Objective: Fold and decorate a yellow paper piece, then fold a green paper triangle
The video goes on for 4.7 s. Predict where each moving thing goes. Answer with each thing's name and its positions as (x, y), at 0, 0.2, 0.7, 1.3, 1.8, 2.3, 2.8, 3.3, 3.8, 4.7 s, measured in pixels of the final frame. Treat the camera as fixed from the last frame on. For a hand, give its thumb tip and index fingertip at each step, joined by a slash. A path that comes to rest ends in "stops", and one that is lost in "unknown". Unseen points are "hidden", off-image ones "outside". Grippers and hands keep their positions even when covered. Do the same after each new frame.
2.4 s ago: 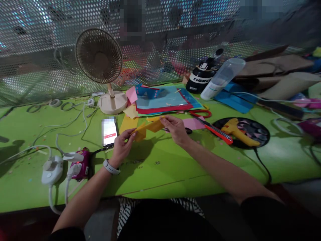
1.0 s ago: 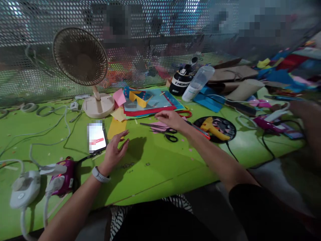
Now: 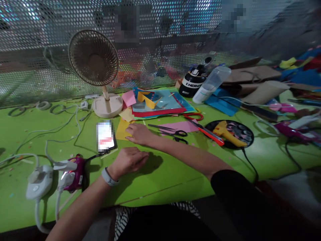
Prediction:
yellow paper glasses cutout: (146, 100) (146, 100) (146, 100) (146, 100) (146, 100) (146, 100) (146, 100) (145, 102) (166, 119) (144, 139)
left hand: (147, 158)/(150, 156) (147, 158)/(150, 156) (146, 158)/(149, 156) (147, 158)/(149, 157) (146, 157)/(148, 155) (147, 156)/(149, 153) (146, 157)/(149, 153) (146, 156)/(148, 154) (141, 145)/(140, 136) (137, 142)/(134, 143)
right hand: (126, 137)/(127, 132) (130, 131)/(130, 130) (138, 121)/(137, 115) (146, 118)/(141, 117) (157, 117)/(156, 118) (159, 114)/(157, 113) (157, 114)/(154, 113) (152, 103)/(155, 101) (163, 127)/(163, 127) (176, 119)/(174, 121)

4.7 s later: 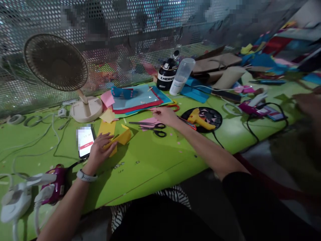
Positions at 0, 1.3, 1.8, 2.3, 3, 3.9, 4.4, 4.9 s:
black scissors: (152, 127) (151, 144) stops
long pink paper strip: (152, 123) (152, 123) (156, 130) (149, 137) (159, 139) (158, 141) (159, 141) (161, 145)
left hand: (117, 144)/(115, 145) (114, 141)/(114, 140) (116, 142)/(116, 142) (116, 142)/(115, 143) (114, 141)/(115, 139) (114, 140)/(115, 140) (117, 144)/(116, 145) (111, 154)/(108, 142)
right hand: (153, 116)/(151, 117) (154, 141)/(149, 137) (157, 132)/(154, 129) (155, 144)/(151, 142) (179, 133)/(175, 133) (144, 134)/(150, 135) (149, 133)/(154, 135) (200, 126)/(202, 117)

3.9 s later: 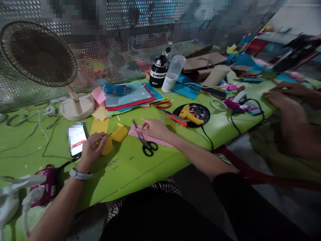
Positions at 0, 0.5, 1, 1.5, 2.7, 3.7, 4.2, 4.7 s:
yellow paper glasses cutout: (114, 138) (114, 138) (113, 140) (116, 141) (122, 141) stops
yellow hot glue gun: (190, 114) (190, 114) (188, 115) (200, 104) (116, 153) (116, 154) (115, 155) (114, 156)
left hand: (107, 138)/(109, 137) (111, 142)/(109, 143) (105, 152)/(101, 140) (108, 154)/(102, 153) (114, 155)/(110, 155) stops
right hand: (138, 131)/(144, 132) (143, 130)/(148, 132) (191, 121)/(192, 114) (193, 108)/(196, 106) (121, 158)/(121, 153) (122, 158)/(123, 153) stops

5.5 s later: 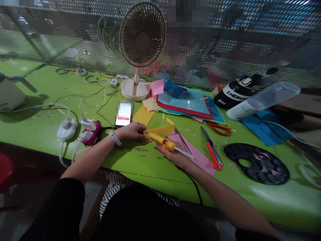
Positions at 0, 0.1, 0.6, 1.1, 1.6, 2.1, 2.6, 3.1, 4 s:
yellow hot glue gun: (162, 141) (162, 141) (161, 141) (208, 136) (248, 148) (255, 152) stops
metal tweezers: (207, 137) (207, 137) (207, 137) (207, 137) (207, 137) (207, 137) (207, 137) (204, 132) (206, 129)
left hand: (148, 140)/(143, 137) (148, 139)/(143, 137) (148, 139)/(143, 137) (148, 138)/(146, 134) (150, 133)/(148, 128) (149, 132)/(149, 127) (150, 134)/(148, 128) (150, 133)/(148, 125) (150, 132)/(149, 123)
right hand: (155, 149)/(158, 146) (155, 149)/(158, 146) (156, 149)/(159, 148) (196, 142)/(202, 139) (237, 151)/(245, 148) (233, 147)/(229, 146) (185, 138)/(190, 142) (203, 131)/(200, 127) (198, 128)/(197, 126)

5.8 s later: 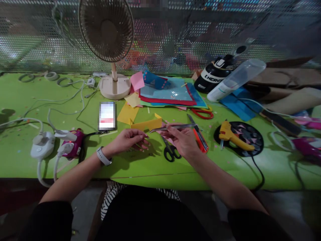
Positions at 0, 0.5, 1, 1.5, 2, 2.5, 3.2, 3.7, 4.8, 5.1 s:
yellow paper glasses cutout: (147, 125) (147, 125) (147, 125) (147, 125) (143, 127) (143, 133) (144, 135) stops
metal tweezers: (173, 127) (173, 127) (172, 128) (171, 128) (164, 121) (154, 120) stops
left hand: (146, 137)/(146, 140) (146, 138)/(148, 140) (146, 139)/(147, 140) (143, 137)/(144, 136) (134, 137)/(133, 128) (134, 139)/(131, 135) (133, 142)/(133, 137) stops
right hand: (166, 129)/(165, 126) (166, 128)/(165, 126) (165, 130)/(164, 128) (166, 130)/(165, 127) (156, 125)/(156, 122) (144, 124)/(144, 123) stops

